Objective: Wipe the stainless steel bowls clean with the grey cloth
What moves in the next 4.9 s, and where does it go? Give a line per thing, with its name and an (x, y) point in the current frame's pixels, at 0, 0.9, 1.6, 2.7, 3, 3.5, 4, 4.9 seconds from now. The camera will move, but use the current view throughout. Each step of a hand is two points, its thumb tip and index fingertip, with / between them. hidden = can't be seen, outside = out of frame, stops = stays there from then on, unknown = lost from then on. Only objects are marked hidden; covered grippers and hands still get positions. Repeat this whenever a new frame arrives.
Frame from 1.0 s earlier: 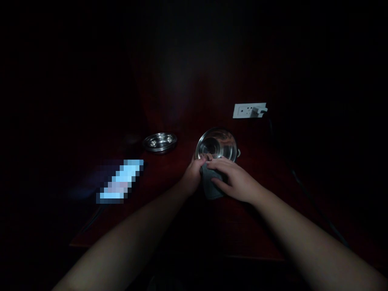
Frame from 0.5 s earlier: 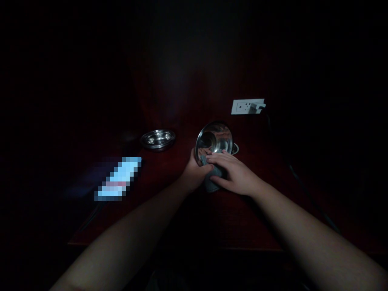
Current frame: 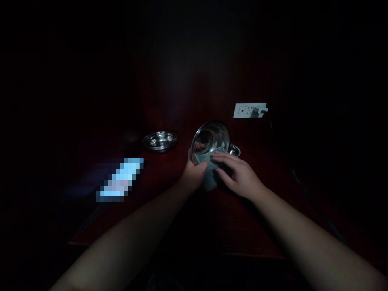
left hand: (209, 163)/(203, 147) (207, 154)/(209, 151) (208, 156)/(206, 153) (202, 153)/(207, 151) (200, 152)/(205, 151) unknown
right hand: (218, 170)/(211, 160) (213, 183)/(204, 161) (212, 185)/(204, 164) (213, 187)/(205, 161) (213, 188)/(206, 164) (213, 188)/(206, 167) (214, 188)/(205, 164) (213, 187)/(205, 164)

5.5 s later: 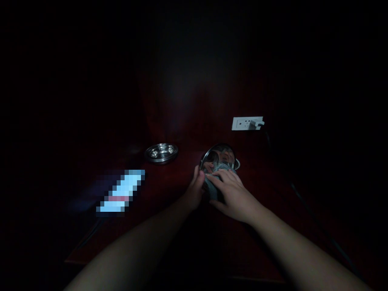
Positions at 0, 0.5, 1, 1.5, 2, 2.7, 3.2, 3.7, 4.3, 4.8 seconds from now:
grey cloth: (216, 181) (216, 180) (217, 179) (215, 185) (213, 189) (214, 184) (213, 186) (211, 189) (214, 185) (214, 188)
left hand: (200, 170)/(211, 167) (198, 167)/(211, 168) (202, 167)/(207, 164) (205, 170)/(209, 167) (204, 169)/(208, 167) (198, 168)/(209, 167) (195, 166)/(213, 168) (196, 166)/(209, 163) (196, 163)/(210, 162) (205, 168)/(209, 161)
right hand: (213, 202)/(205, 176) (213, 203)/(205, 175) (214, 201)/(206, 175) (211, 211)/(204, 177) (210, 216)/(203, 175) (213, 205)/(205, 176) (211, 209)/(202, 175) (210, 212)/(202, 174) (214, 205)/(202, 178) (212, 210)/(202, 182)

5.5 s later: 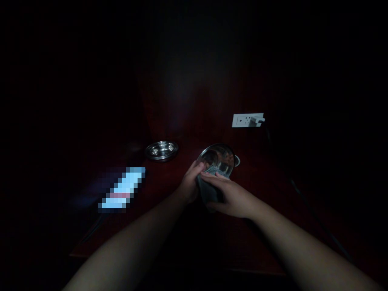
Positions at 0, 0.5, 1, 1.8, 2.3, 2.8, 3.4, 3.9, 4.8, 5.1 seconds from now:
left hand: (203, 164)/(208, 160) (209, 168)/(207, 161) (206, 164)/(207, 164) (204, 174)/(207, 161) (203, 172)/(208, 161) (202, 170)/(206, 162) (203, 171)/(208, 164) (202, 161)/(213, 170) (199, 161)/(210, 162) (198, 161)/(212, 160)
right hand: (211, 204)/(201, 175) (215, 199)/(207, 177) (214, 201)/(205, 179) (212, 202)/(203, 180) (213, 200)/(203, 180) (212, 199)/(203, 179) (212, 198)/(204, 183) (213, 198)/(206, 181) (211, 203)/(202, 177) (211, 205)/(202, 176)

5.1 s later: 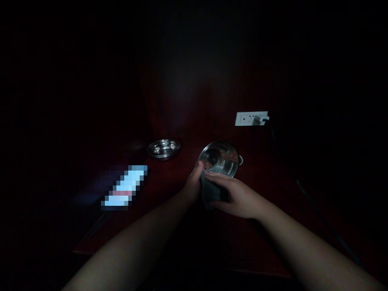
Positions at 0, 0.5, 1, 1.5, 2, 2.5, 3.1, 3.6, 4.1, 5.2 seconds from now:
stainless steel bowl: (218, 162) (218, 161) (221, 163) (219, 163) (217, 161) (214, 160) (215, 161) (211, 159) (213, 158) (214, 163)
grey cloth: (212, 188) (209, 187) (215, 183) (216, 176) (221, 176) (220, 174) (218, 174) (217, 173) (216, 175) (216, 183)
left hand: (200, 160)/(215, 159) (194, 159)/(218, 164) (206, 162)/(211, 156) (206, 163)/(210, 159) (200, 157)/(208, 158) (203, 161)/(206, 156) (204, 161)/(210, 157) (198, 158)/(209, 155) stops
right hand: (214, 204)/(204, 175) (214, 203)/(203, 176) (215, 192)/(209, 176) (215, 192)/(209, 175) (213, 195)/(205, 179) (216, 196)/(208, 175) (224, 190)/(207, 175) (218, 189)/(205, 175) (211, 196)/(205, 173) (225, 202)/(206, 175)

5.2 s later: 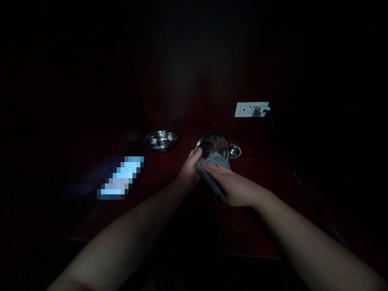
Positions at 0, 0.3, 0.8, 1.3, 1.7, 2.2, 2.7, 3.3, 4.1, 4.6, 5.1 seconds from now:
grey cloth: (213, 173) (213, 171) (213, 173) (215, 166) (217, 163) (218, 163) (217, 164) (220, 166) (236, 170) (233, 170) (222, 170)
left hand: (201, 148)/(205, 146) (199, 146)/(206, 145) (196, 145)/(209, 147) (196, 147)/(203, 145) (194, 147)/(208, 148) (193, 142)/(207, 143) (198, 148)/(205, 147) (197, 146)/(204, 143) (195, 146)/(203, 146) (193, 147)/(198, 148) (192, 143)/(214, 152)
right hand: (222, 192)/(203, 165) (220, 184)/(202, 166) (217, 197)/(203, 165) (213, 177)/(203, 162) (214, 175)/(205, 163) (218, 178)/(203, 171) (215, 178)/(202, 166) (214, 170)/(206, 166) (242, 146)/(235, 154) (239, 147)/(233, 158) (220, 168)/(217, 169)

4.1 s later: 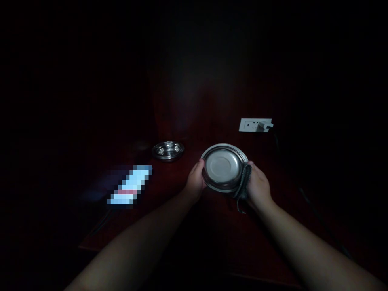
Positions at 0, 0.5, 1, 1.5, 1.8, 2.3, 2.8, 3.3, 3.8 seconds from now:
stainless steel bowl: (224, 168) (222, 169) (216, 172) (213, 166) (215, 168) (217, 169) (219, 170) (221, 172) (224, 172)
grey cloth: (243, 184) (240, 185) (230, 184) (223, 180) (222, 183) (218, 189) (215, 192) (223, 203) (238, 197)
left hand: (203, 159)/(210, 159) (201, 159)/(205, 160) (200, 156)/(221, 165) (196, 156)/(218, 159) (197, 158)/(216, 158) (201, 162)/(213, 166) (202, 162)/(214, 157) (213, 172)/(216, 156) (218, 178)/(215, 156)
right hand: (249, 161)/(241, 169) (246, 162)/(240, 172) (228, 182)/(224, 183) (220, 193)/(216, 185) (216, 199)/(210, 185) (222, 199)/(206, 185) (215, 195)/(204, 188) (224, 183)/(214, 180) (237, 170)/(233, 167)

